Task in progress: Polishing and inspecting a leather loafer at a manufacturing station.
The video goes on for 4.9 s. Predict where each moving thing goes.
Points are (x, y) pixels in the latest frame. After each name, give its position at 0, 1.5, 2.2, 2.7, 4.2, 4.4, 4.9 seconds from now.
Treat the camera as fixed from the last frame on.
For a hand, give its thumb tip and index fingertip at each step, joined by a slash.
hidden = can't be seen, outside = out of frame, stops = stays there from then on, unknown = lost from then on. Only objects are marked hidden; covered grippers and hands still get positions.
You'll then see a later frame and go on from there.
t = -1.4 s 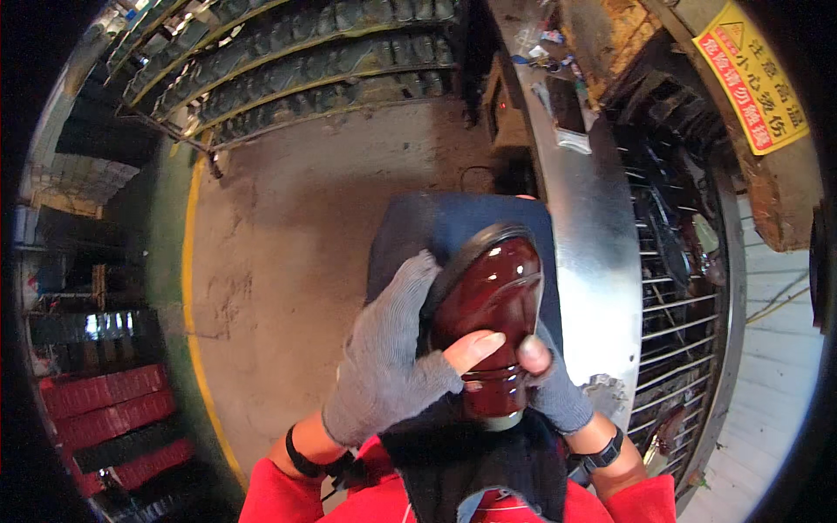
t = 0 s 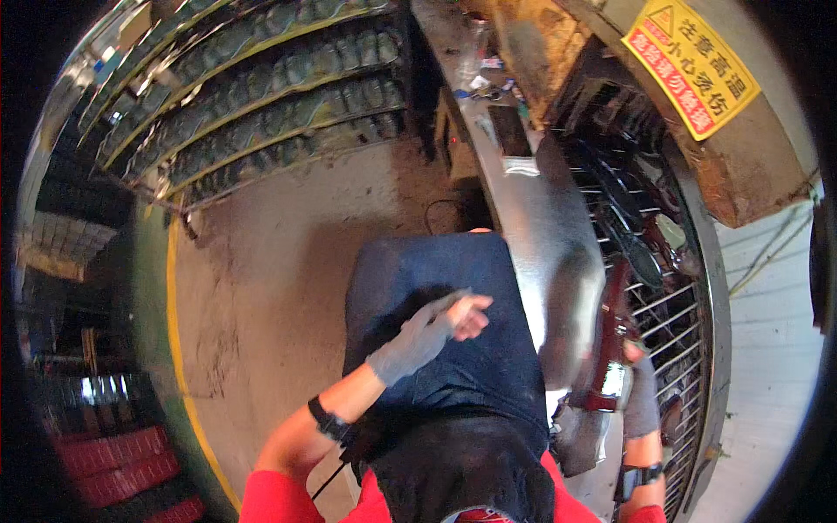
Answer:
burgundy loafer with black sole: (608, 340) hidden hidden (651, 406) stops
black rubber sole: (630, 248) (459, 310) (463, 325) (476, 288) (463, 280) (445, 274) (451, 304)
burgundy loafer upper on green last: (672, 243) (644, 230) (600, 307) (439, 357) (529, 323) (496, 315) (484, 318)
left hand: (464, 306)/(481, 304) (475, 318)/(473, 328) (475, 292)/(459, 261) (412, 270)/(438, 225) (451, 222)/(467, 205) (425, 211)/(455, 188) (436, 202)/(489, 199)
right hand: (626, 345)/(607, 325) (654, 261)/(674, 235) (611, 345)/(600, 286) (513, 373)/(493, 325) (574, 301)/(498, 324) (546, 293)/(469, 319) (526, 301)/(483, 300)

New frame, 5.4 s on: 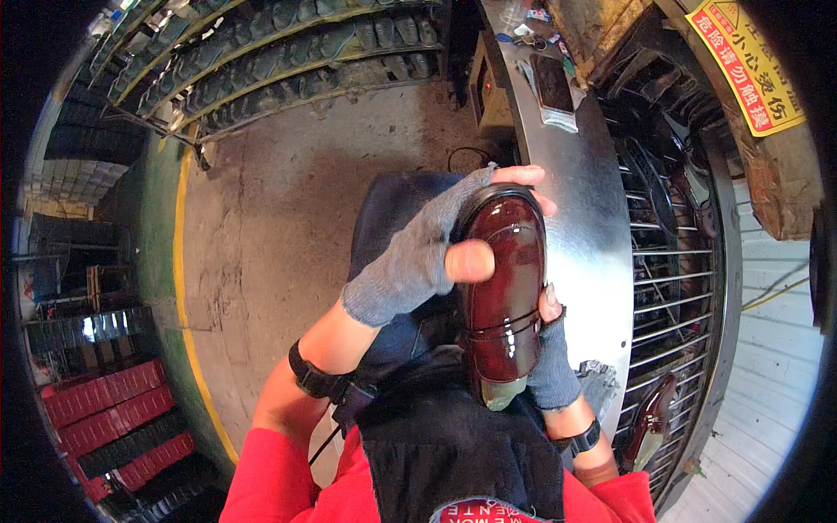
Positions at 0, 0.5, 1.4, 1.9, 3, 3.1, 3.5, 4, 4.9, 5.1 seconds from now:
black rubber sole: (463, 281) (442, 273) (486, 280) (472, 304) (471, 283) (469, 302) (469, 380) (467, 399) (450, 364) (538, 265)
burgundy loafer upper on green last: (504, 294) (491, 310) (544, 301) (549, 345) (510, 293) (506, 318) (517, 384) (504, 408) (511, 314) (492, 226)
left hand: (492, 244)/(534, 169) (505, 322)/(516, 203) (526, 269)/(500, 202) (477, 345)/(483, 239) (464, 289)/(477, 249) (470, 320)/(473, 265) (497, 307)/(509, 311) (476, 311)/(490, 291) (442, 236)/(462, 240) (435, 191)/(466, 206)
right hand: (547, 285)/(499, 271) (536, 296)/(483, 286) (547, 328)/(548, 253) (569, 393)/(568, 315) (478, 338)/(501, 257) (471, 356)/(500, 280) (476, 428)/(508, 349) (472, 452)/(493, 378) (597, 234)/(499, 253) (388, 447)/(426, 362)

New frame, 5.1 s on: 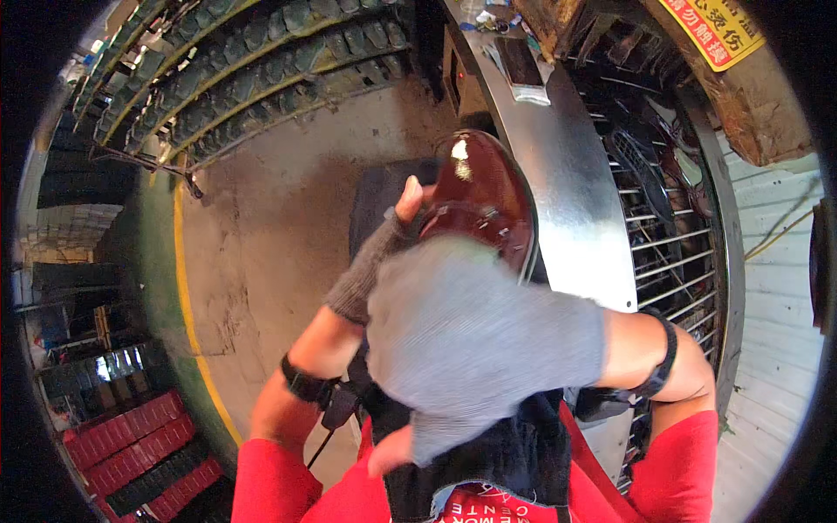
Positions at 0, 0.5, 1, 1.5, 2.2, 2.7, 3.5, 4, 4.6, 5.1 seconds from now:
black rubber sole: (530, 248) (485, 271) (480, 238) (446, 183) (440, 286) (449, 362) (454, 251) (456, 255) (456, 243) (455, 243)
burgundy loafer upper on green last: (477, 216) (434, 281) (431, 273) (453, 275) (477, 277) (486, 323) (485, 253) (487, 256) (483, 244) (484, 243)
left hand: (415, 188)/(449, 199) (362, 221)/(438, 225) (364, 244)/(434, 229) (432, 276)/(409, 226) (424, 125)/(459, 173) (462, 225)/(440, 167) (429, 247)/(425, 234) (451, 225)/(449, 229) (460, 222)/(456, 219) (447, 229)/(449, 224)
right hand: (397, 450)/(427, 360) (491, 279)/(499, 292) (443, 286)/(474, 190) (455, 278)/(482, 174) (528, 311)/(469, 279) (500, 290)/(475, 282) (506, 256)/(484, 254) (503, 281)/(481, 277) (505, 266)/(484, 262) (510, 259)/(487, 256)

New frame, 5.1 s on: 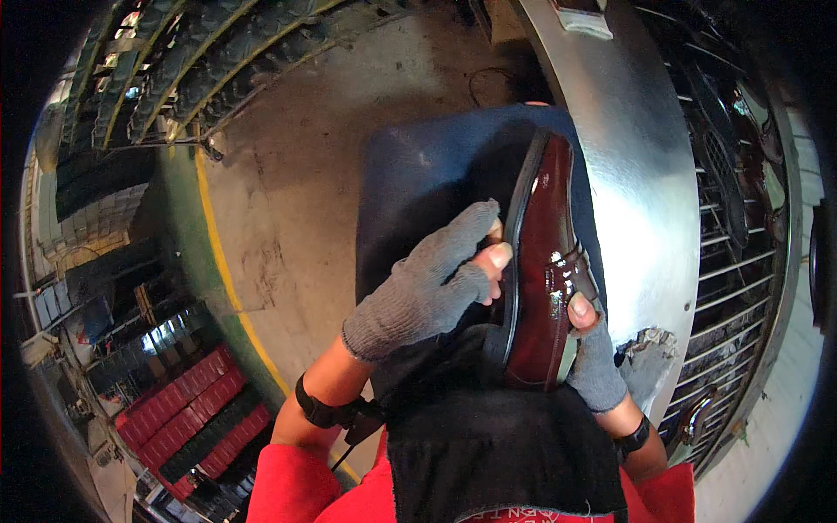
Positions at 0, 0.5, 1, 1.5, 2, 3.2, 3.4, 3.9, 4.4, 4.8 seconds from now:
black rubber sole: (510, 261) (532, 254) (662, 280) (545, 276) (517, 259) (506, 240) (521, 243) (727, 315) (739, 362) (739, 362)
burgundy loafer upper on green last: (547, 265) (565, 261) (681, 294) (582, 277) (552, 262) (543, 249) (558, 250) (735, 325) (722, 372) (722, 372)
black rubber sole: (726, 180) (726, 180) (726, 180) (726, 180) (726, 180) (726, 180) (726, 180) (726, 180) (731, 201) (603, 219)
left hand: (501, 258)/(504, 240) (536, 242)/(527, 213) (603, 282)/(606, 274) (519, 283)/(505, 237) (514, 249)/(508, 211) (495, 221)/(498, 210) (516, 219)/(517, 216) (503, 181)/(513, 194) (500, 193)/(507, 202) (547, 181)/(561, 197)
right hand: (575, 294)/(547, 262) (583, 290)/(545, 266) (687, 345)/(655, 283) (616, 326)/(566, 259) (580, 288)/(554, 250) (566, 282)/(544, 250) (576, 281)/(549, 248) (737, 333)/(734, 316) (699, 199)/(722, 166) (669, 225)/(686, 158)

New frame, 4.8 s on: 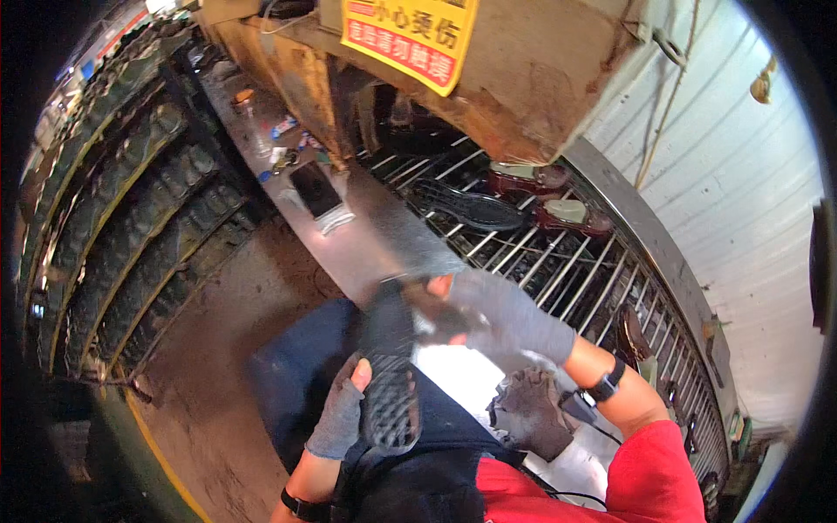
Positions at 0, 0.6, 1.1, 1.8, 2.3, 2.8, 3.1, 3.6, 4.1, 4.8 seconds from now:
black rubber sole: (390, 369) (355, 375) (365, 422) (341, 373) (307, 403) (317, 385) (302, 396) (332, 375) (354, 353) (374, 424)
burgundy loafer upper on green last: (573, 217) (559, 218) (377, 385) (396, 371) (351, 399) (327, 415) (318, 431) (332, 419) (364, 376) (357, 423)
left hand: (358, 362)/(381, 362) (365, 377)/(364, 369) (327, 336)/(331, 302) (303, 318)/(321, 301) (244, 341)/(295, 308) (320, 421)/(297, 334) (322, 439)/(292, 357) (270, 494)/(270, 393) (327, 353)/(338, 334) (340, 463)/(335, 388)
right hand: (465, 328)/(445, 278) (581, 208)/(569, 207) (452, 386)/(421, 362) (431, 340)/(390, 362) (377, 365)/(352, 386) (376, 382)/(353, 402) (368, 405)/(352, 417) (428, 337)/(414, 336) (381, 398)/(362, 337) (388, 467)/(348, 387)

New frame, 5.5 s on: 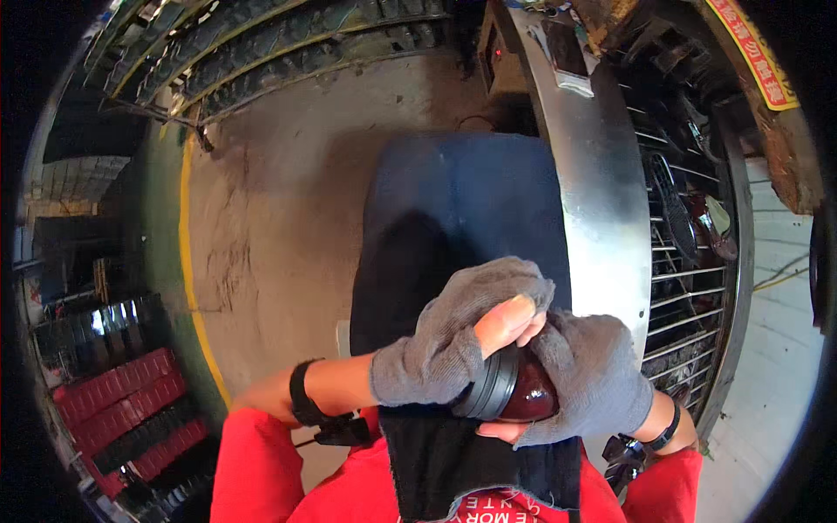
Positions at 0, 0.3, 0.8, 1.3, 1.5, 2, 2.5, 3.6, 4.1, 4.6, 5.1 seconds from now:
black rubber sole: (490, 386) (504, 289) (510, 228) (524, 234) (533, 214) (469, 254) (463, 339) hidden hidden hidden hidden
burgundy loafer upper on green last: (528, 390) (551, 271) (471, 232) (489, 247) (523, 232) (523, 250) (503, 273) hidden (698, 346) stops
black rubber sole: (674, 209) (674, 209) (674, 209) (674, 209) (674, 209) (674, 209) (674, 209) (659, 207) (511, 194) (490, 209) (513, 206)
burgundy loafer upper on green last: (717, 226) (717, 226) (717, 226) (717, 226) (717, 226) (717, 226) (717, 226) (717, 226) (717, 226) (704, 238) (636, 240)
left hand: (514, 297)/(517, 322) (479, 195)/(503, 222) (423, 165)/(482, 179) (419, 176)/(498, 208) (408, 200)/(459, 176) (507, 72)/(548, 104) (513, 217)/(488, 139) (506, 221)/(511, 224) (510, 198)/(517, 189) (482, 220)/(485, 215) (527, 170)/(522, 130)
right hand: (494, 430)/(522, 338) (630, 215)/(537, 223) (414, 438)/(420, 382) (508, 282)/(520, 220) (479, 269)/(545, 159) (564, 199)/(488, 190) (530, 270)/(505, 254) (646, 221)/(677, 203) (643, 217)/(670, 180) (715, 221)/(704, 220) (648, 288)/(622, 247)

